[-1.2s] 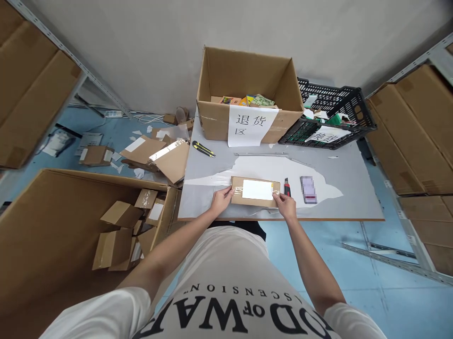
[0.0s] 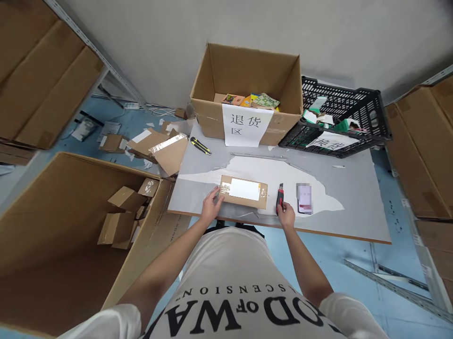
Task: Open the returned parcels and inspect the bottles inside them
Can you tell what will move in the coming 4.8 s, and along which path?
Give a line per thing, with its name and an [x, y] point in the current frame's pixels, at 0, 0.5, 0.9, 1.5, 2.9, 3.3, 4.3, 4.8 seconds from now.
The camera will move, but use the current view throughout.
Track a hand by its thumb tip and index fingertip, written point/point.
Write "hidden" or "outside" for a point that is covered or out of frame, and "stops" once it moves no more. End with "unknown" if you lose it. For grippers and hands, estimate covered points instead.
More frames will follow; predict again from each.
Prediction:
red and black utility knife: [280, 198] [280, 196] [263, 181] [227, 191] [237, 189] [253, 192] [303, 203] [288, 205]
left hand: [222, 197]/[220, 188] [235, 215]/[239, 201] [235, 215]/[238, 200] [234, 214]/[238, 200] [231, 213]/[237, 199] [231, 213]/[237, 199] [234, 210]/[238, 198] [241, 207]/[241, 179]
right hand: [279, 204]/[282, 202] [275, 203]/[283, 197] [270, 188]/[267, 176] [244, 194]/[232, 187] [252, 191]/[239, 188] [268, 193]/[252, 192] [305, 210]/[295, 199] [282, 211]/[281, 201]

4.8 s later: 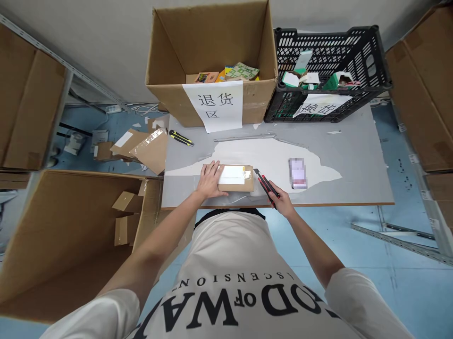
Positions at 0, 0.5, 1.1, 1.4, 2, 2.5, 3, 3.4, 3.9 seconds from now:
small cardboard parcel with white label: [230, 178] [230, 178] [230, 179] [230, 179] [229, 178] [229, 179] [229, 173] [231, 169] [231, 169]
red and black utility knife: [267, 186] [266, 185] [266, 187] [267, 193] [283, 203] [259, 192] [262, 170] [248, 142] [243, 141]
right hand: [269, 192]/[269, 181] [268, 192]/[269, 181] [270, 192]/[268, 182] [270, 200]/[268, 189] [284, 207]/[285, 194] [262, 193]/[261, 192] [263, 168]/[263, 171] [245, 141]/[247, 141] [240, 140]/[242, 140]

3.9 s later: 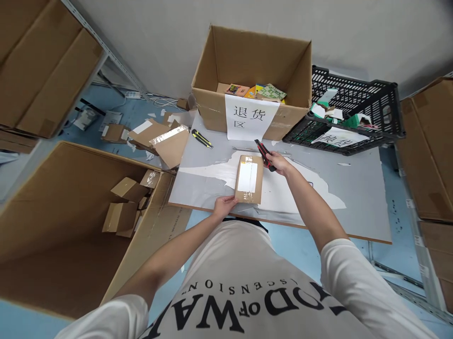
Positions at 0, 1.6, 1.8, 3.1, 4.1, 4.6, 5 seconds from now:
red and black utility knife: [265, 155] [272, 168] [269, 165] [281, 192] [283, 192] [283, 197] [280, 205]
left hand: [239, 199]/[236, 197] [224, 181]/[222, 177] [224, 184]/[223, 181] [246, 193]/[248, 164] [245, 193]/[248, 165] stops
right hand: [263, 154]/[265, 154] [273, 166]/[273, 166] [269, 164]/[269, 165] [282, 194]/[278, 189] [284, 195]/[280, 190] [286, 204]/[280, 198] [283, 210]/[277, 203]

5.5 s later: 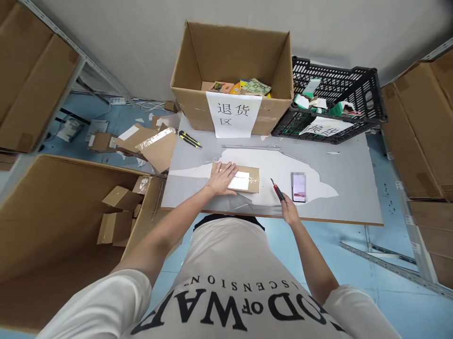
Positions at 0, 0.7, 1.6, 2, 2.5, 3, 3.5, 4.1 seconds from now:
red and black utility knife: [270, 194] [270, 190] hidden hidden hidden [257, 198] stops
left hand: [236, 194]/[238, 169] [230, 206]/[230, 186] [228, 211]/[231, 188] [221, 209]/[228, 189] [222, 212]/[228, 189] [220, 213]/[227, 191] [218, 207]/[227, 191] [210, 189]/[219, 167]

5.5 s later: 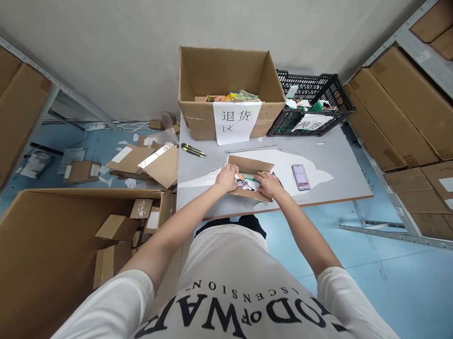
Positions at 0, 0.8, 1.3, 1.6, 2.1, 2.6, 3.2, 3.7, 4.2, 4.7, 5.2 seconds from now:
wad of crumpled white packing paper: [247, 184] [247, 184] [247, 184] [247, 184] [246, 183] [246, 179] [230, 164] [186, 174] [192, 171] [189, 175] [189, 175]
left hand: [238, 184]/[237, 168] [234, 189]/[228, 168] [232, 194]/[224, 171] [231, 184]/[228, 169] [235, 178]/[239, 179] [237, 182]/[247, 169] [224, 167]/[227, 159] [184, 179]/[181, 172] [202, 168]/[196, 158] [227, 173]/[224, 174] [225, 175]/[224, 175]
right hand: [259, 188]/[254, 177] [262, 194]/[278, 179] [261, 196]/[272, 181] [271, 189]/[278, 176] [263, 188]/[255, 185] [256, 178]/[250, 171] [251, 175]/[250, 158] [268, 183]/[267, 171] [270, 181]/[267, 176] [255, 184]/[260, 180] [255, 186]/[258, 178]

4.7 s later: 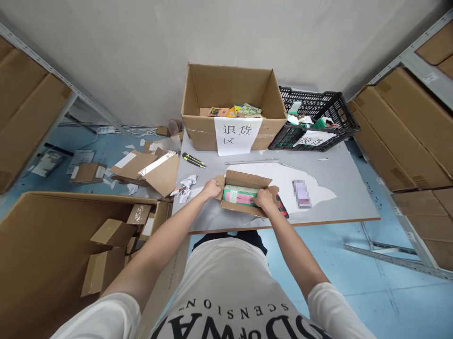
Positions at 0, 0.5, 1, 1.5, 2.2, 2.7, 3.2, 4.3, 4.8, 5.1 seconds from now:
small cardboard parcel with white label: [245, 194] [242, 193] [244, 194] [245, 194] [245, 192] [235, 172] [236, 165] stops
green and pink product box: [241, 196] [239, 196] [238, 197] [236, 197] [235, 196] [251, 186] [252, 206] [257, 199] stops
left hand: [224, 187]/[222, 187] [222, 188]/[221, 188] [221, 188]/[220, 188] [221, 188]/[221, 188] [222, 189]/[221, 189] [219, 172]/[216, 171] [217, 158]/[213, 162] [255, 210]/[249, 185] [253, 206]/[247, 185] [247, 207]/[249, 185]
right hand: [253, 199]/[258, 195] [252, 201]/[256, 192] [252, 203]/[259, 191] [248, 202]/[252, 187] [245, 204]/[246, 195] [265, 190]/[265, 177] [260, 210]/[256, 200] [254, 207]/[251, 193] [255, 206]/[250, 201] [259, 221]/[252, 213]

